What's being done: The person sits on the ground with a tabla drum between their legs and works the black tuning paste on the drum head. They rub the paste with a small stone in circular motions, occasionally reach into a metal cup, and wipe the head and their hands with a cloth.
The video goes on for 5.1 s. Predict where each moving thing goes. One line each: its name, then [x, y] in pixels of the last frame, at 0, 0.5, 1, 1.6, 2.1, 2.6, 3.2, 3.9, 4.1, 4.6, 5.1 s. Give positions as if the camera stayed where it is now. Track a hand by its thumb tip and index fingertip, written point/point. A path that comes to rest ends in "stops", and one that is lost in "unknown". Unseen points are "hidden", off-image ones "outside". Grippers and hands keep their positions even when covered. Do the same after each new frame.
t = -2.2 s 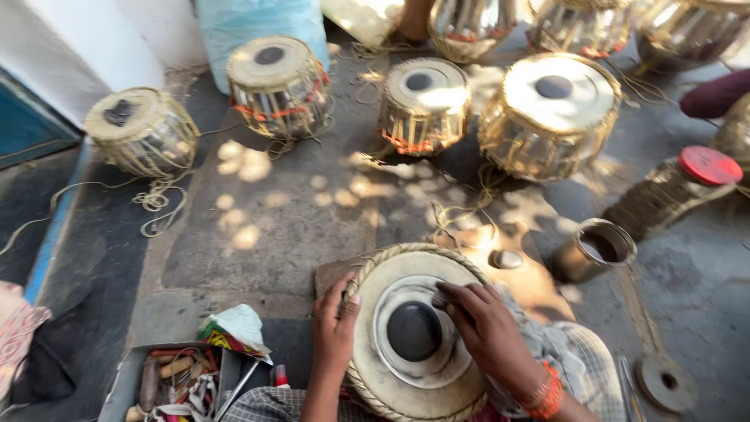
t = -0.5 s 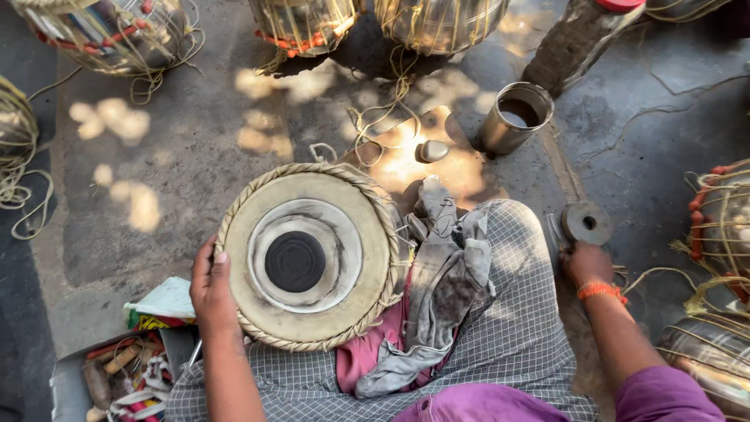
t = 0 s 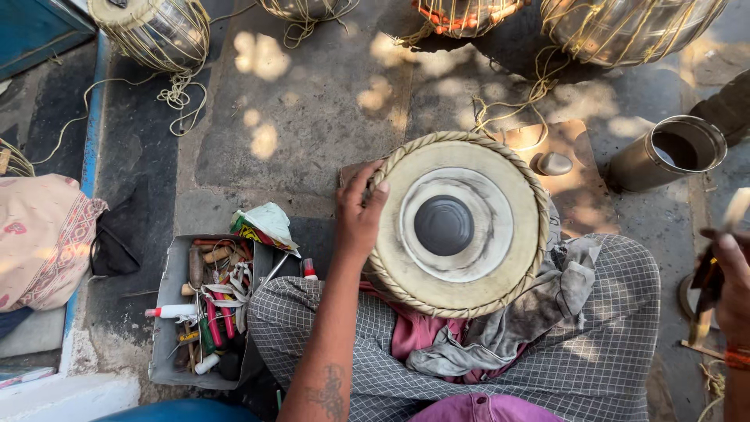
tabla drum with braided rim and black centre: [455, 226] [466, 219] [465, 219] [465, 220] [453, 215] [438, 227] [444, 225] [443, 227] [434, 224] stops
long metal scraper with wrapped handle: [710, 275] [541, 238] [537, 230] [528, 240] [506, 249] [491, 258] [486, 243] [482, 229] [459, 255] [510, 260] [479, 255]
left hand: [383, 184]/[378, 164] [415, 167]/[405, 143] [416, 167]/[407, 144] [411, 170]/[402, 148] [386, 170]/[383, 152] [387, 166]/[386, 147] [395, 163]/[388, 145] [390, 164]/[382, 149] [369, 167]/[365, 163] [386, 169]/[379, 150] [379, 174]/[371, 156]
right hand: [712, 236]/[706, 230] [482, 212]/[462, 189] [485, 211]/[455, 191] [483, 226]/[451, 203] [466, 250]/[434, 229] [468, 247]/[451, 227] [460, 248]/[418, 232] [453, 248]/[412, 230] [443, 259]/[413, 245] [457, 236]/[436, 219] [441, 246]/[414, 228]

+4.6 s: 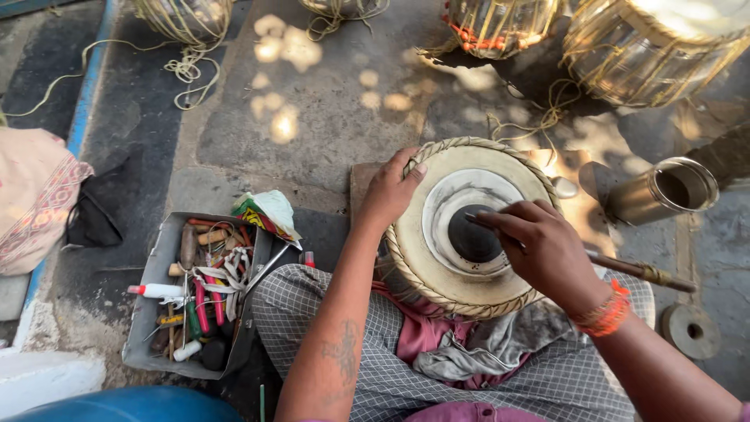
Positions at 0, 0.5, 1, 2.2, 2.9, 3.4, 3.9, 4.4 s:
tabla drum with braided rim and black centre: [469, 230] [467, 228] [462, 229] [472, 224] [474, 224] [461, 223] [443, 215] [457, 223]
long metal scraper with wrapped handle: [582, 254] [562, 254] [560, 226] [586, 226] [581, 205] [565, 221] [545, 254] [560, 254]
left hand: [422, 166]/[412, 147] [416, 169]/[406, 151] [411, 172]/[401, 156] [447, 142]/[451, 128] [442, 147]/[444, 134] [430, 148]/[436, 133] [382, 158]/[368, 152] [423, 147]/[420, 139]
right hand: [498, 235]/[479, 216] [480, 244]/[454, 223] [482, 225]/[456, 207] [497, 211]/[480, 196] [500, 205]/[475, 192] [491, 236]/[470, 218] [502, 231]/[496, 214] [528, 227]/[518, 214]

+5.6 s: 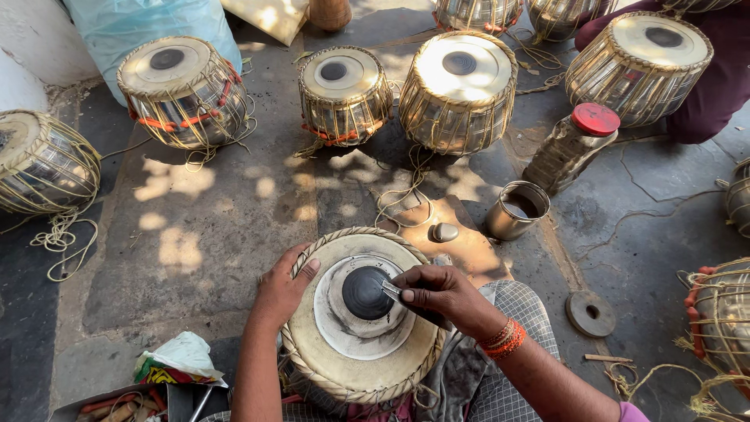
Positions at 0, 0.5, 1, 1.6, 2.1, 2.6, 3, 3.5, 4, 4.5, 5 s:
tabla drum with braided rim and black centre: [362, 318] [367, 317] [367, 316] [362, 316] [346, 316] [376, 314] [374, 315] [371, 315] [337, 296] [357, 320] [367, 319]
long metal scraper with wrapped handle: [428, 309] [418, 299] [435, 265] [430, 263] [598, 226] [466, 286] [442, 278] [436, 274] [398, 324] [499, 301] [484, 293]
left hand: [319, 261]/[306, 245] [320, 260]/[312, 244] [323, 260]/[309, 243] [317, 262]/[308, 244] [288, 269]/[279, 256] [320, 265]/[308, 249] [318, 268]/[304, 251] [316, 269]/[303, 252] [264, 267]/[253, 262] [301, 264]/[297, 245] [313, 268]/[304, 250]
right hand: [406, 294]/[394, 285] [399, 295]/[389, 284] [380, 287]/[353, 276] [373, 306]/[353, 295] [620, 153]/[620, 142] [413, 281]/[402, 264] [380, 296]/[355, 281] [385, 306]/[356, 294] [359, 320]/[348, 307] [469, 246]/[464, 231] [459, 268]/[450, 257]

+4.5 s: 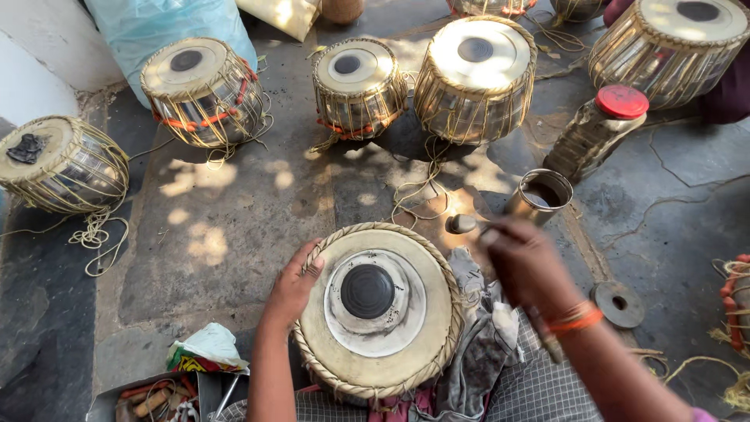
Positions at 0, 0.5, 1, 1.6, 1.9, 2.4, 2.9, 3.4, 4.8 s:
tabla drum with braided rim and black centre: [377, 312] [388, 311] [378, 309] [388, 309] [390, 307] [391, 308] [392, 308] [389, 310] [382, 310]
long metal scraper with wrapped handle: [521, 293] [506, 285] [444, 344] [462, 323] [455, 282] [448, 267] [446, 259] [455, 253] [461, 330]
left hand: [321, 258]/[317, 239] [333, 262]/[324, 244] [321, 247]/[318, 239] [337, 250]/[336, 231] [341, 248]/[338, 229] [340, 248]/[337, 229] [340, 249]/[337, 230] [338, 250]/[336, 230] [334, 253]/[331, 234]
right hand: [490, 237]/[484, 222] [480, 260]/[471, 249] [409, 335]/[399, 323] [421, 313]/[410, 300] [391, 296]/[371, 282] [403, 310]/[370, 304] [403, 310]/[371, 305] [401, 319]/[373, 307] [437, 312]/[425, 309]

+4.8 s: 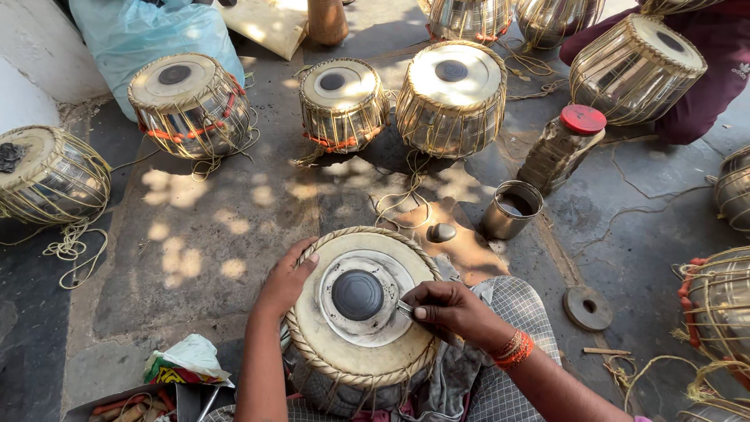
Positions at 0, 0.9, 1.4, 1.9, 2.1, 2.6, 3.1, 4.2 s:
tabla drum with braided rim and black centre: [364, 314] [377, 307] [377, 306] [377, 306] [375, 306] [360, 297] [367, 310] [372, 307]
long metal scraper with wrapped handle: [439, 328] [444, 291] [440, 283] [440, 282] [440, 278] [442, 312] [451, 304] [434, 277]
left hand: [317, 258]/[315, 241] [331, 247]/[324, 233] [331, 248]/[324, 236] [330, 248]/[323, 236] [332, 248]/[325, 234] [300, 241]/[300, 232] [312, 251]/[307, 245] [313, 253]/[308, 244]
right hand: [416, 312]/[404, 310] [385, 292]/[373, 280] [387, 309]/[357, 299] [388, 316]/[362, 308] [388, 305]/[363, 296] [381, 324]/[366, 312] [398, 308]/[387, 297] [378, 314]/[352, 309]

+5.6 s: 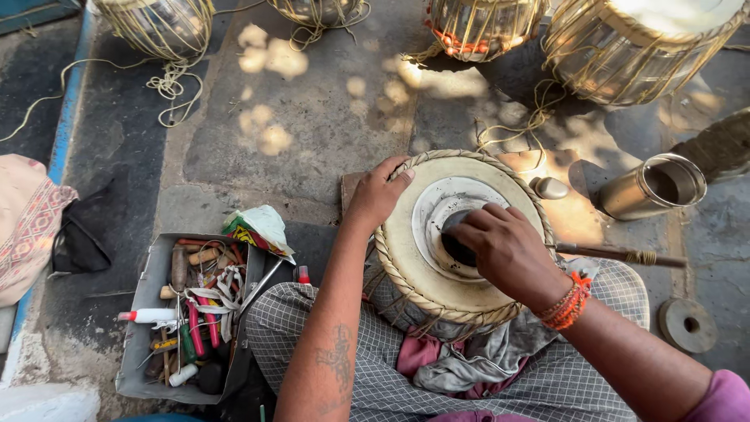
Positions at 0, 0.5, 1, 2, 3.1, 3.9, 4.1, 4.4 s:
tabla drum with braided rim and black centre: [459, 241] [456, 242] [440, 245] [412, 241] [473, 185] [422, 243] [432, 237] [424, 221]
grey wiping cloth: [498, 347] [498, 347] [498, 347] [498, 347] [498, 347] [498, 347] [511, 321] [510, 313]
long metal scraper with wrapped handle: [562, 247] [554, 239] [567, 248] [731, 338] stops
left hand: [411, 172]/[404, 157] [410, 172]/[403, 159] [394, 174]/[394, 161] [345, 196]/[345, 183] [449, 93]/[438, 98] [345, 218]/[343, 193] [368, 206]/[364, 183] [364, 187]/[361, 169]
right hand: [476, 245]/[452, 229] [466, 254]/[452, 241] [477, 264]/[460, 252] [631, 259]/[635, 272] [553, 146]/[538, 142] [505, 279]/[516, 224] [550, 232]/[545, 213] [661, 262]/[660, 255]

